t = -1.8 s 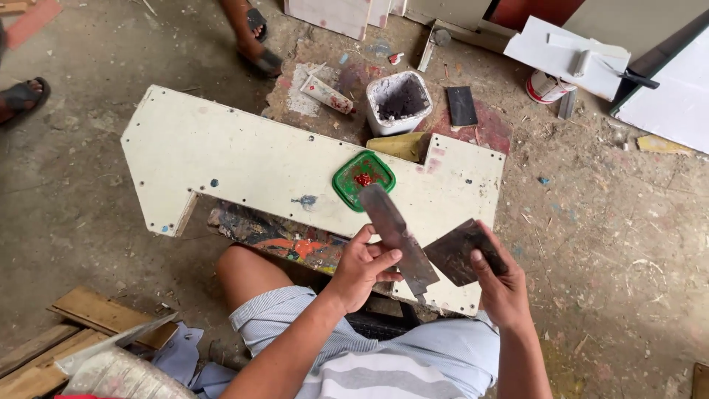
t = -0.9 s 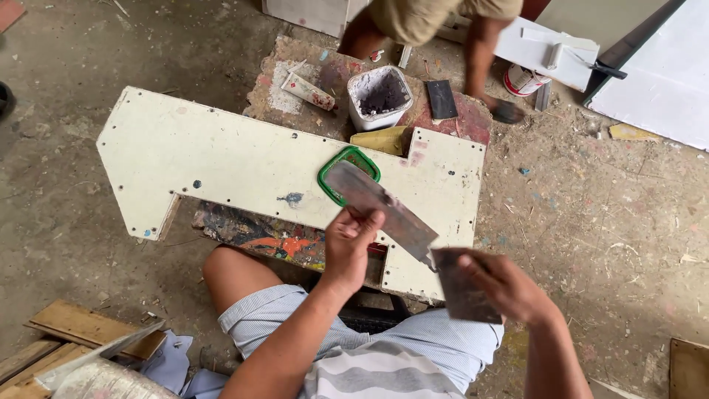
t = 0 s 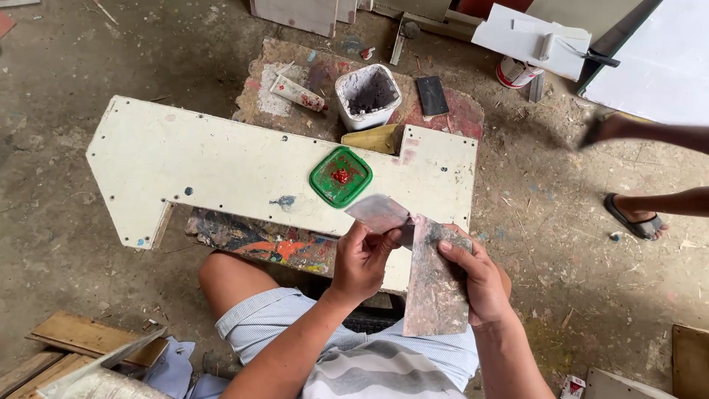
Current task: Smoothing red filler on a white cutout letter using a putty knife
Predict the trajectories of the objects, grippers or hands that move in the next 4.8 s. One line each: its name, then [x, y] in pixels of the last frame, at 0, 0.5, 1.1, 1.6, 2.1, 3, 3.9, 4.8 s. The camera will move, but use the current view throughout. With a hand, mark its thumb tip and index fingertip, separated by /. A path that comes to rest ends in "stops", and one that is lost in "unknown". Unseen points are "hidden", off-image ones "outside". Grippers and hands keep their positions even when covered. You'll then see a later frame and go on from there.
long narrow metal putty blade: [383, 217] [406, 230] [236, 158] [253, 157] stops
wide rectangular metal scraper: [439, 277] [440, 271] [483, 211] [446, 128] [442, 132] [443, 134] [431, 127] [439, 123]
left hand: [394, 234]/[389, 227] [390, 238]/[401, 233] [241, 162]/[236, 166] [251, 163]/[245, 166] stops
right hand: [439, 246]/[436, 228] [441, 242]/[437, 225] [493, 204]/[489, 185] [432, 133]/[421, 128] [427, 137]/[417, 133] [430, 141]/[418, 141] [430, 127]/[422, 126] [425, 131]/[416, 127]

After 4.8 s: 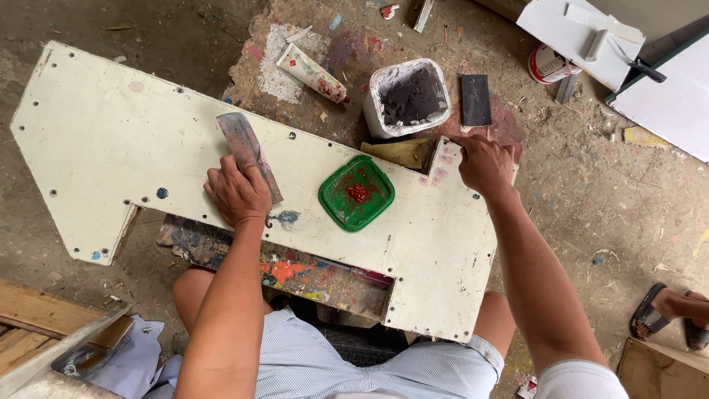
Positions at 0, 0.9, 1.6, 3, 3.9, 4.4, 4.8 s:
wide rectangular metal scraper: [481, 144] [479, 160] [496, 158] [487, 174] [520, 167] [543, 181] [536, 177]
right hand: [463, 150]/[451, 141] [462, 166]/[444, 159] [480, 161]/[463, 152] [471, 179]/[455, 166] [506, 172]/[497, 158] [531, 187]/[517, 167] [527, 180]/[511, 164]

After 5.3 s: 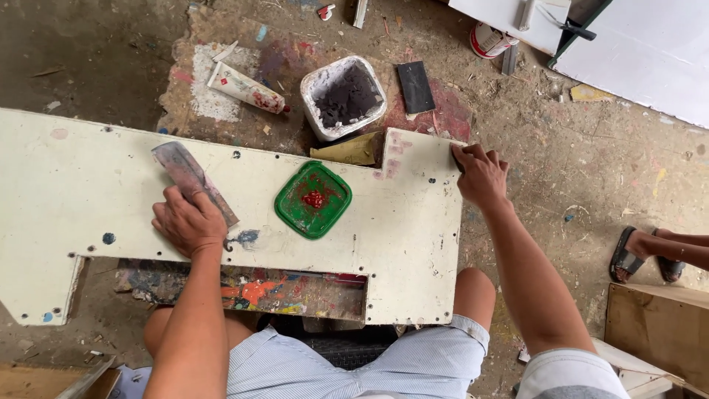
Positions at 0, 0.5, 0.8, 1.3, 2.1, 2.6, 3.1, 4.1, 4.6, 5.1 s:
wide rectangular metal scraper: [474, 161] [478, 166] [488, 155] [486, 161] [477, 169] [492, 155] [480, 162] [484, 160] [474, 175] [457, 176]
right hand: [468, 172]/[453, 150] [464, 177]/[451, 158] [483, 164]/[466, 147] [479, 166]/[457, 152] [468, 183]/[460, 156] [483, 161]/[467, 144] [473, 172]/[456, 153] [472, 168]/[465, 163] [477, 161]/[478, 161] [456, 153]/[455, 155]

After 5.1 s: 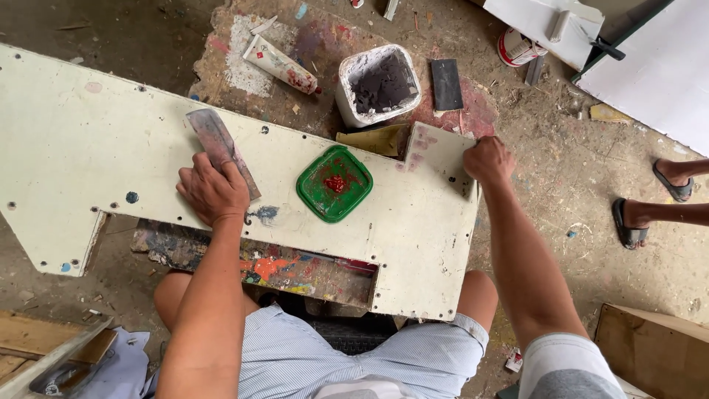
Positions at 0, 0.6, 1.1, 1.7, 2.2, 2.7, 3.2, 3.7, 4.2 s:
long narrow metal putty blade: [224, 153] [224, 151] [223, 152] [205, 154] [216, 233] [295, 246] [430, 297] [437, 302] [419, 271]
wide rectangular metal scraper: [474, 177] [512, 160] [510, 179] [471, 375] [439, 370] [467, 376] [507, 302] [482, 355] [512, 339]
left hand: [225, 162]/[212, 162] [224, 161]/[212, 161] [223, 160]/[210, 161] [198, 168]/[195, 160] [211, 250]/[196, 231] [294, 258]/[293, 256] [424, 307]/[422, 287] [430, 293]/[425, 285] [412, 273]/[411, 271]
right hand: [477, 154]/[475, 156] [508, 165]/[496, 151] [500, 176]/[504, 159] [476, 364]/[472, 369] [443, 361]/[440, 364] [466, 376]/[467, 364] [544, 315]/[551, 295] [500, 339]/[468, 322] [535, 323]/[526, 298]

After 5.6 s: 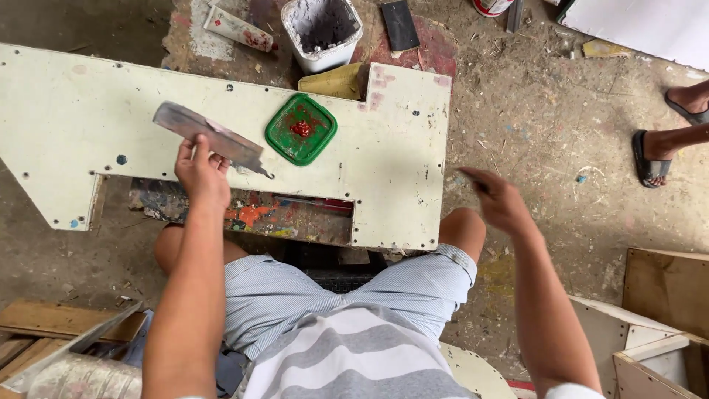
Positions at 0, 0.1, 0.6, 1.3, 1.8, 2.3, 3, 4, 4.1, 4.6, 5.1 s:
wide rectangular metal scraper: [479, 183] [465, 184] [472, 171] [471, 183] [470, 185] [471, 175] [475, 175] [380, 171] [378, 171] [382, 172] [393, 173]
right hand: [474, 186]/[461, 170] [460, 188]/[445, 180] [470, 171]/[456, 165] [456, 185]/[439, 169] [449, 198]/[440, 175] [453, 174]/[440, 166] [464, 174]/[448, 164] [388, 200]/[360, 203] [386, 200]/[359, 204] [392, 206]/[364, 207] [388, 202]/[369, 203]

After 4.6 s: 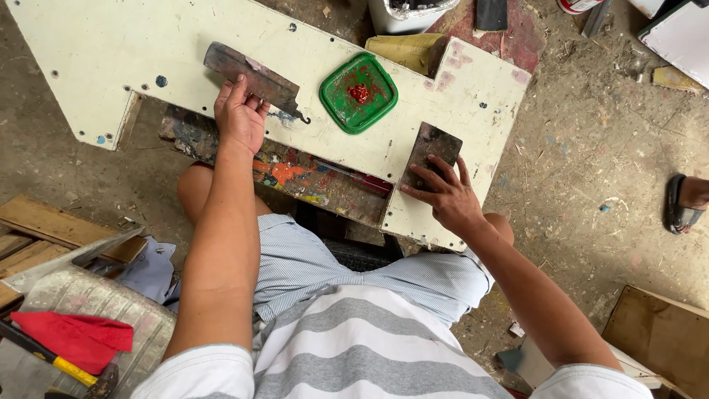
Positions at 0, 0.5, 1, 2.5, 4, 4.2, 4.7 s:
long narrow metal putty blade: [253, 78] [252, 77] [251, 75] [252, 77] [323, 115] [397, 162] [406, 176]
wide rectangular metal scraper: [431, 160] [446, 165] [444, 181] [444, 163] [512, 202] [472, 196] [464, 243]
left hand: [243, 74]/[240, 80] [243, 74]/[239, 79] [242, 73]/[239, 78] [242, 76]/[239, 80] [304, 102]/[310, 109] [380, 145]/[382, 153] [386, 156]/[391, 159]
right hand: [432, 197]/[403, 191] [432, 193]/[412, 189] [420, 198]/[403, 188] [436, 193]/[414, 189] [553, 201]/[561, 167] [496, 191]/[497, 156] [459, 214]/[436, 203]

